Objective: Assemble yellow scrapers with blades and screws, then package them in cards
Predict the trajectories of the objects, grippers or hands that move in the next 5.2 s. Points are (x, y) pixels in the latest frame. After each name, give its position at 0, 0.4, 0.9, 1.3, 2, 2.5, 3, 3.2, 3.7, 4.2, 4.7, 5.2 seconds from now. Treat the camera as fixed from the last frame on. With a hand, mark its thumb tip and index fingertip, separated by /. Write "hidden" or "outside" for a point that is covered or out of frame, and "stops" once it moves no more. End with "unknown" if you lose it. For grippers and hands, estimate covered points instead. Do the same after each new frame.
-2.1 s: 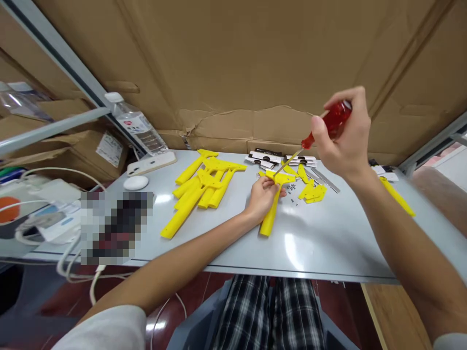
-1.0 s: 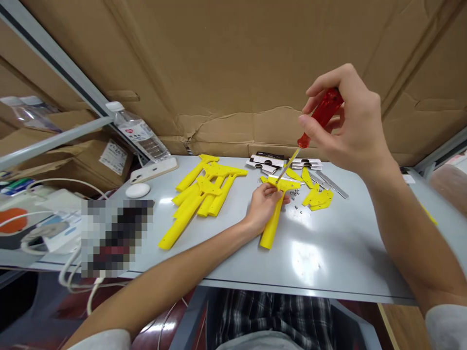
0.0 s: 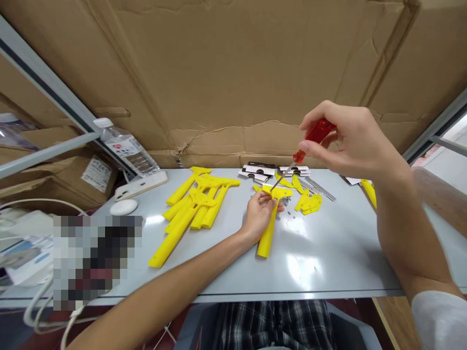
red-handled screwdriver: (303, 152) (305, 151) (307, 151) (309, 154) (316, 143) (314, 144) (315, 144) (313, 145) (312, 150) (315, 150) (315, 153) (317, 142)
right hand: (299, 149)/(300, 135) (305, 151)/(297, 133) (307, 155)/(299, 134) (303, 156)/(300, 140) (313, 135)/(324, 128) (310, 143)/(321, 130) (311, 142)/(320, 130) (308, 144)/(317, 131) (312, 151)/(311, 132) (310, 149)/(310, 130) (310, 151)/(310, 134) (311, 139)/(320, 125)

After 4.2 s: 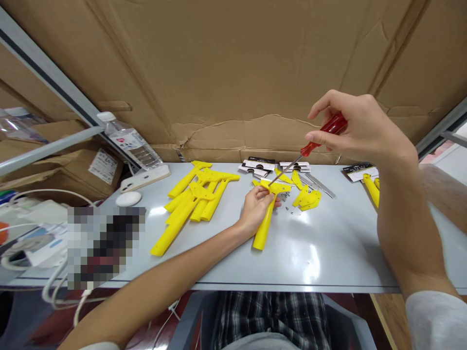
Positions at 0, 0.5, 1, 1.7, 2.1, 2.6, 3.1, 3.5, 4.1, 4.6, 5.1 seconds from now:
right hand: (307, 144)/(307, 125) (306, 147)/(307, 128) (307, 134)/(318, 119) (304, 133)/(312, 124) (310, 146)/(308, 128) (313, 149)/(307, 128) (309, 147)/(308, 126) (312, 147)/(311, 127) (312, 150)/(308, 127) (308, 141)/(313, 128) (307, 143)/(313, 124)

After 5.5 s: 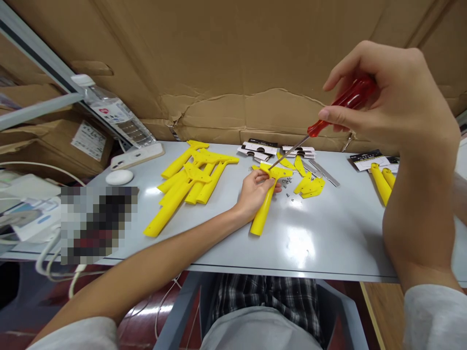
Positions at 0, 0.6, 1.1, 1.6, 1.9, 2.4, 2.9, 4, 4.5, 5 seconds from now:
right hand: (320, 120)/(328, 93) (325, 107)/(333, 90) (324, 109)/(332, 97) (324, 111)/(337, 100) (329, 111)/(337, 103) (329, 129)/(330, 104) (326, 129)/(325, 101) (324, 134)/(322, 103) (320, 130)/(321, 103) (315, 126)/(321, 102)

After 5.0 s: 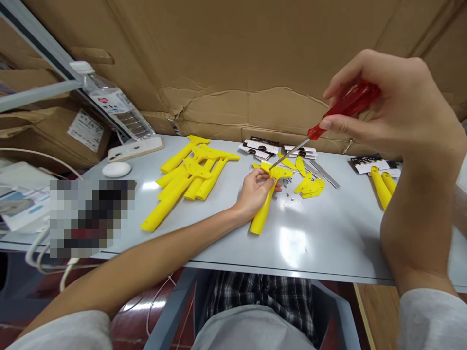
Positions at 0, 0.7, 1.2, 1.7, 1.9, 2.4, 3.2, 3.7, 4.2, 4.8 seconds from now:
red-handled screwdriver: (321, 127) (319, 130) (318, 130) (330, 162) (332, 165) (326, 167) (336, 165) stops
yellow scraper: (265, 200) (264, 201) (265, 201) (260, 191) (261, 192) (258, 192) (275, 196) (284, 187) (286, 187) (300, 174)
black and white packaging card: (260, 145) (260, 145) (260, 145) (260, 145) (260, 145) (260, 145) (260, 145) (258, 146) (263, 140) (271, 152)
left hand: (277, 178)/(272, 175) (278, 179)/(273, 176) (277, 180)/(272, 176) (274, 171)/(269, 166) (275, 172)/(269, 167) (271, 170)/(268, 165) (278, 168)/(273, 164) (256, 150)/(253, 141) (257, 147)/(253, 133) (261, 158)/(262, 160)
right hand: (321, 126)/(328, 102) (320, 134)/(329, 107) (322, 129)/(329, 108) (339, 170)/(331, 161) (336, 172)/(328, 166) (327, 172)/(321, 166) (268, 209)/(269, 198) (280, 190)/(282, 193) (282, 189)/(282, 190) (298, 175)/(293, 177)

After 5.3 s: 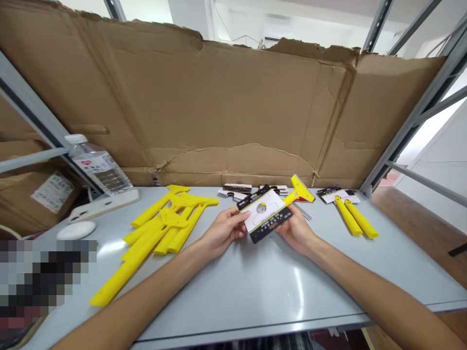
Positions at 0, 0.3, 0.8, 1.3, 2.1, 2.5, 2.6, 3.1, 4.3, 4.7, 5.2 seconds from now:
yellow scraper: (290, 198) (282, 207) (282, 206) (284, 205) (276, 212) (278, 214) (279, 211) (274, 205) (260, 242) (261, 246) (266, 255)
black and white packaging card: (263, 211) (247, 197) (250, 219) (259, 227) (268, 225) (262, 224) (261, 223) (256, 219) (264, 211) stops
left hand: (253, 211)/(247, 214) (245, 206)/(242, 204) (247, 211)/(242, 192) (239, 224)/(237, 223) (256, 222)/(245, 220) (264, 234)/(255, 214) (264, 232)/(257, 216) (263, 231)/(253, 212) (270, 241)/(269, 234) (271, 242)/(269, 239) (261, 221)/(261, 221)
right hand: (275, 207)/(273, 204) (279, 202)/(276, 206) (277, 203)/(278, 207) (283, 199)/(281, 204) (264, 227)/(262, 217) (261, 226)/(261, 218) (264, 222)/(262, 214) (264, 228)/(262, 218) (273, 208)/(274, 208) (271, 210)/(270, 213) (275, 206)/(276, 208)

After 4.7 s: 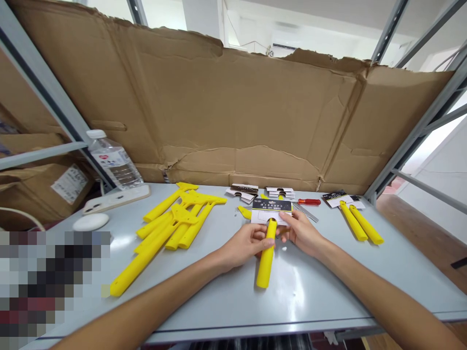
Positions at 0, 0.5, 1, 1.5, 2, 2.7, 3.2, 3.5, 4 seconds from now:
yellow scraper: (269, 246) (273, 254) (275, 250) (274, 279) (271, 291) (271, 266) (270, 259) stops
black and white packaging card: (271, 211) (273, 211) (266, 209) (260, 236) (261, 244) (266, 229) stops
left hand: (281, 242)/(277, 239) (271, 221)/(269, 222) (263, 212)/(259, 215) (250, 240)/(256, 229) (247, 243)/(256, 236) (251, 226)/(252, 226) (249, 272)/(253, 249) stops
right hand: (279, 211)/(277, 214) (283, 207)/(283, 209) (268, 234)/(266, 226) (269, 233)/(270, 219) (270, 252)/(268, 239) (281, 241)/(278, 223) (283, 278)/(287, 244) (280, 271)/(286, 239) (259, 241)/(271, 235)

